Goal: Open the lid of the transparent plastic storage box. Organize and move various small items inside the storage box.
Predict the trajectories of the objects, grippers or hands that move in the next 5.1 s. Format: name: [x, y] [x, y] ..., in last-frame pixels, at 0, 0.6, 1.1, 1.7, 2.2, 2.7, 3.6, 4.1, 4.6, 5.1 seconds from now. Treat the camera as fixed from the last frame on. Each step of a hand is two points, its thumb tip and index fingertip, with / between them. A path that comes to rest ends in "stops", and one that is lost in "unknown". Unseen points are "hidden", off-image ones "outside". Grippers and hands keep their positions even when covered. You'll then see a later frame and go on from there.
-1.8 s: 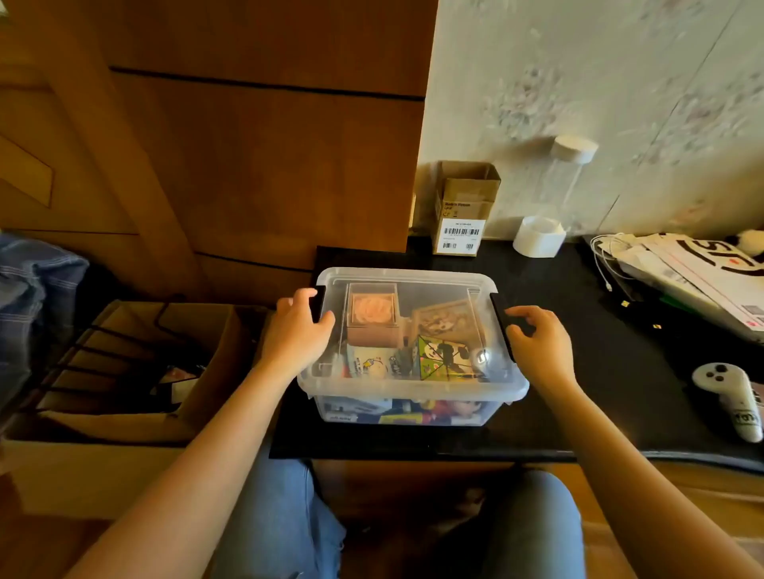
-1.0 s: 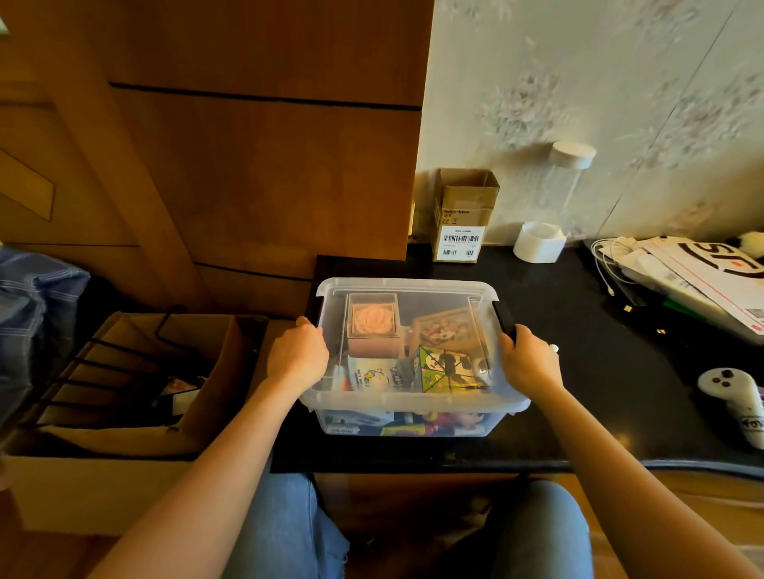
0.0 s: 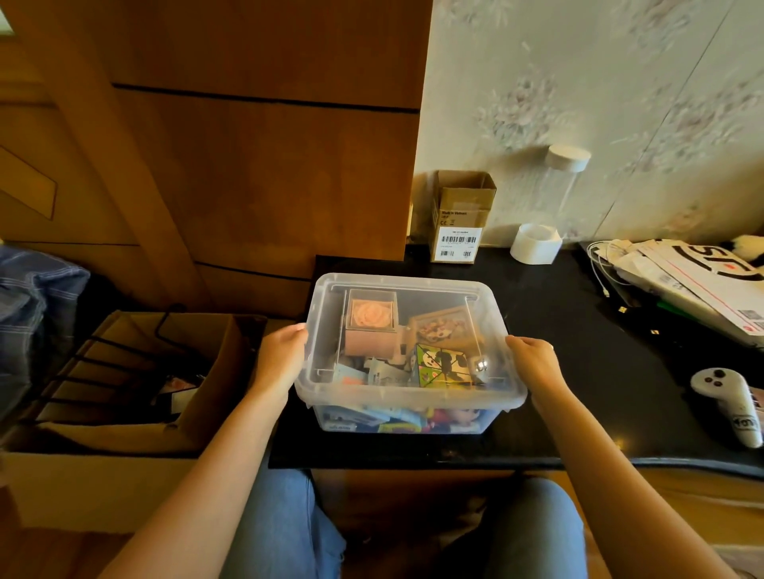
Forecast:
transparent plastic lid: [408, 337] [473, 313] [638, 357] [618, 395] stops
small clear bottle with white cap: [548, 352] [548, 352] [548, 352] [548, 352] [548, 352] [543, 351] [501, 288] [489, 280] [478, 291] [481, 292]
wooden photo frame: [441, 331] [441, 331] [441, 331] [441, 331] [441, 331] [441, 331] [459, 334] [439, 303] [373, 322] [377, 337]
left hand: [306, 336]/[321, 342] [360, 281]/[364, 276] [416, 336]/[429, 336] [389, 344]/[406, 345] [406, 331]/[416, 332] [429, 304]/[438, 308] [490, 356]/[479, 329] [439, 311]/[452, 285] [359, 284]/[364, 275] [366, 294]/[375, 281]
right hand: [506, 339]/[495, 350] [578, 331]/[558, 331] [677, 424]/[660, 416] [636, 461]/[628, 471] [581, 393]/[586, 392] [538, 349]/[546, 346] [503, 286]/[498, 282] [495, 279]/[492, 276] [483, 287]/[482, 287] [485, 285]/[487, 289]

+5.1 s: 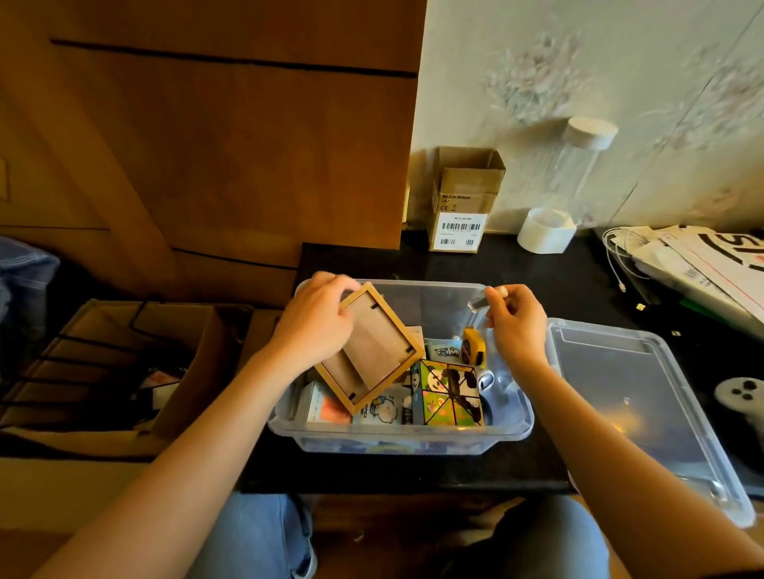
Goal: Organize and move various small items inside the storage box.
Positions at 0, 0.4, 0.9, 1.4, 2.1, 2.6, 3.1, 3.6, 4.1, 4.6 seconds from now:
small clear bottle with white cap: [486, 298] [492, 299] [492, 299] [491, 299] [490, 300] [489, 301] [468, 310] hidden hidden hidden
small yellow gadget with black strap: [474, 346] [474, 346] [470, 359] [429, 340] [386, 317] stops
left hand: [350, 301]/[362, 283] [468, 329]/[459, 335] [471, 346]/[463, 352] [438, 325]/[429, 322] [447, 358]/[450, 348] [453, 360]/[449, 354] [445, 370]/[446, 360] [442, 367]/[443, 363] [448, 369]/[446, 366] [449, 361]/[446, 365]
right hand: [491, 288]/[493, 293] [497, 287]/[499, 296] [497, 288]/[498, 298] [496, 287]/[496, 299] [495, 289]/[495, 300] [494, 290]/[493, 299] [471, 303]/[472, 301] [455, 330]/[456, 318] [455, 323]/[453, 310] [465, 317]/[458, 309]

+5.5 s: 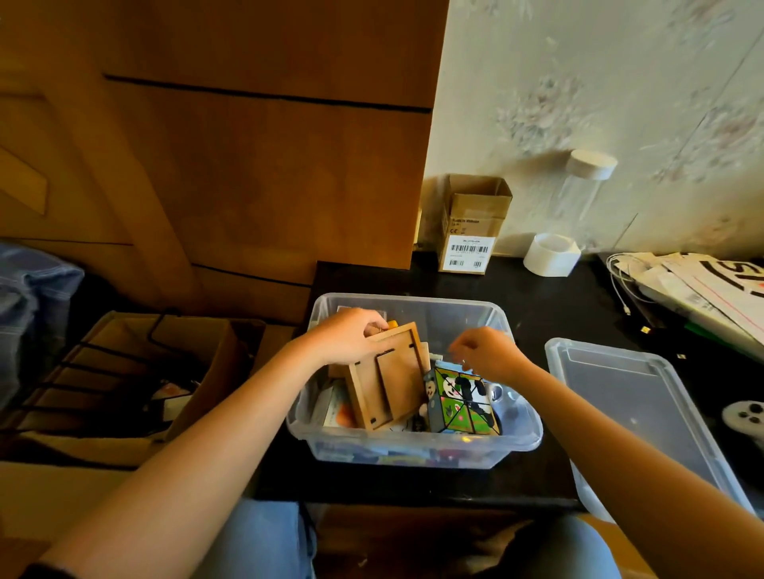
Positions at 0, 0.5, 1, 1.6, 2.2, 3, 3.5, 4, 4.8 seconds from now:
wooden photo frame: [388, 376] [353, 338] [367, 383] [365, 386] [370, 399] stops
panda puzzle cube: [462, 402] [462, 402] [462, 402] [462, 402] [462, 402] [462, 402] [462, 402] [456, 381] [462, 399]
small yellow gadget with black strap: [392, 326] [392, 326] [392, 326] [392, 326] [392, 326] [411, 352] hidden hidden hidden
white and green Belkin box: [423, 356] [423, 356] [418, 358] [413, 330] [455, 298] [466, 320] [447, 313] [448, 313] [446, 324]
left hand: [400, 338]/[394, 328] [351, 294]/[346, 291] [364, 334]/[382, 333] [354, 331]/[373, 337] [414, 331]/[414, 267] [429, 319]/[428, 322] [441, 351]/[423, 362] [461, 351]/[448, 345] [476, 375]/[463, 369]
right hand: [456, 347]/[450, 355] [447, 346]/[464, 372] [431, 359]/[443, 368] [414, 333]/[428, 353] [468, 295]/[459, 304] [474, 306]/[474, 290] [468, 311]/[464, 292] [468, 314]/[464, 293] [458, 320]/[458, 308]

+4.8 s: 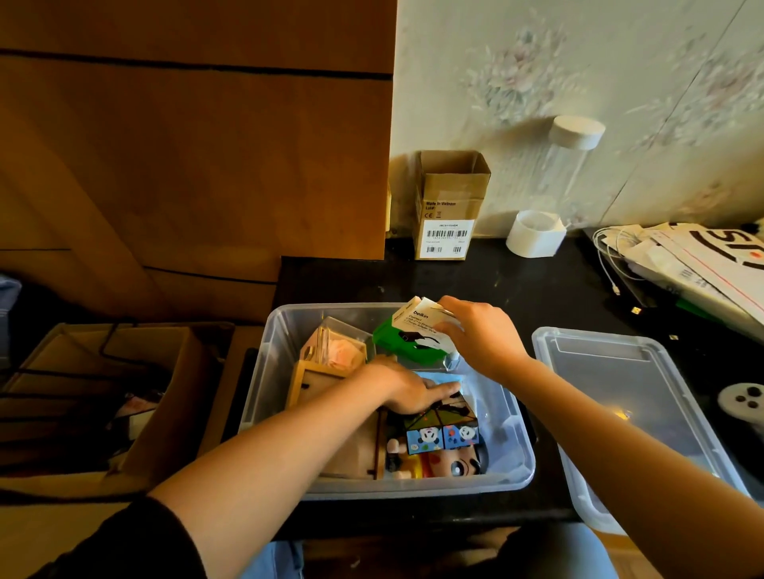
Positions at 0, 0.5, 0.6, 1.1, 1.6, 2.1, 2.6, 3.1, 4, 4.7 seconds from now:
panda puzzle cube: [439, 425] [437, 441] [437, 439] [439, 441] [394, 361] [295, 337] [287, 341] [279, 324] [277, 345] [277, 345]
white and green Belkin box: [419, 334] [416, 358] stops
white power bank with loop cord: hidden hidden hidden hidden [445, 426] [433, 419] [434, 407] [415, 412] [365, 478] [365, 478]
light blue cartoon packet: [439, 381] [439, 381] [439, 381] [439, 381] [439, 381] [439, 381] [439, 381] [439, 381] [420, 399] [380, 358]
left hand: [457, 384]/[444, 373] [457, 398]/[443, 389] [458, 400]/[442, 392] [465, 433]/[445, 417] [412, 360]/[399, 306] [298, 314]/[288, 292] [287, 334]/[288, 307] [300, 311]/[298, 292] [389, 411]/[400, 402] [403, 331]/[404, 293]
right hand: [434, 322]/[434, 308] [427, 355]/[416, 327] [422, 352]/[414, 325] [453, 337]/[445, 326] [460, 356]/[447, 362] [429, 427]/[429, 395] [430, 421]/[428, 387] [402, 404]/[392, 384] [429, 420]/[441, 403] [407, 366]/[398, 349]

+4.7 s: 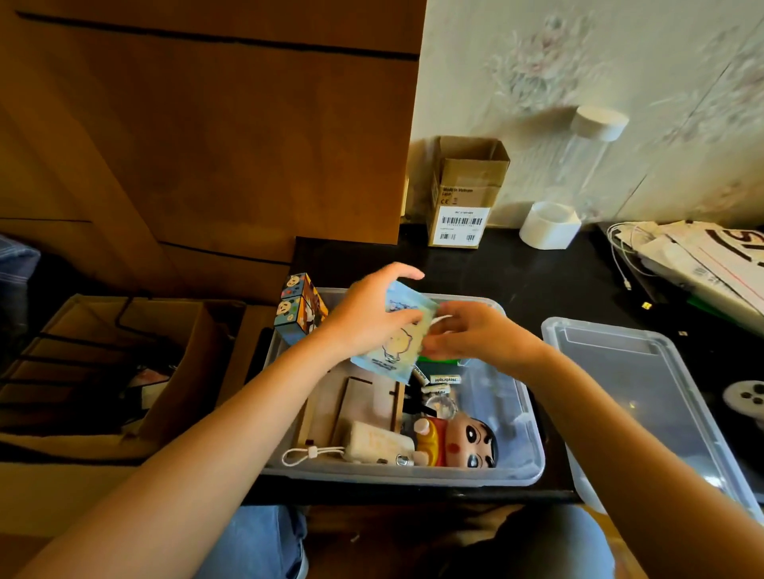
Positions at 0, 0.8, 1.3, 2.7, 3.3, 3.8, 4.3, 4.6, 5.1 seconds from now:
light blue cartoon packet: [398, 333] [427, 373] [436, 379] [386, 339] [385, 338] [386, 339] [387, 339] [389, 339] [403, 347]
Shin-chan figure: [456, 443] [456, 443] [456, 443] [456, 443] [456, 443] [456, 443] [456, 443] [455, 441] [420, 412]
left hand: [421, 309]/[423, 273] [421, 380]/[417, 367] [427, 394]/[422, 363] [371, 344]/[374, 324] [375, 345]/[375, 322] [372, 344]/[376, 320] [373, 347]/[375, 325] [371, 349]/[375, 325] [401, 348]/[399, 339]
right hand: [423, 343]/[414, 326] [450, 366]/[445, 359] [451, 364]/[450, 359] [444, 370]/[449, 357] [433, 357]/[435, 336] [457, 369]/[453, 357] [449, 406]/[454, 404] [413, 413]/[427, 418] [404, 369]/[409, 381]

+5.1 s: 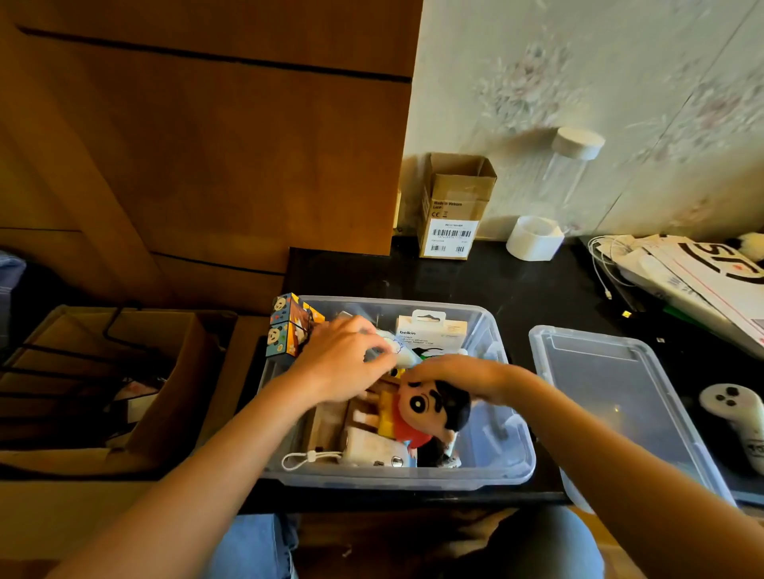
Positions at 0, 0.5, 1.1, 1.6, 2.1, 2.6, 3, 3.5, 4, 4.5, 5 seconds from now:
Shin-chan figure: [418, 412] [407, 408] [408, 405] [407, 386] [385, 403] [374, 402] stops
left hand: [397, 353]/[395, 345] [410, 437]/[406, 381] [413, 443]/[423, 360] [426, 393]/[405, 349] [412, 374]/[413, 360] [406, 376]/[399, 362] [410, 370]/[397, 360] [405, 369]/[389, 366] [400, 364]/[388, 361] stops
right hand: [400, 374]/[405, 386] [436, 395]/[437, 397] [428, 427]/[431, 414] [435, 351]/[435, 355] [396, 352]/[384, 355] [389, 362]/[379, 344] [441, 400]/[440, 394] [451, 400]/[449, 392] [451, 444]/[453, 426] [445, 443]/[450, 426] [461, 413]/[454, 404]

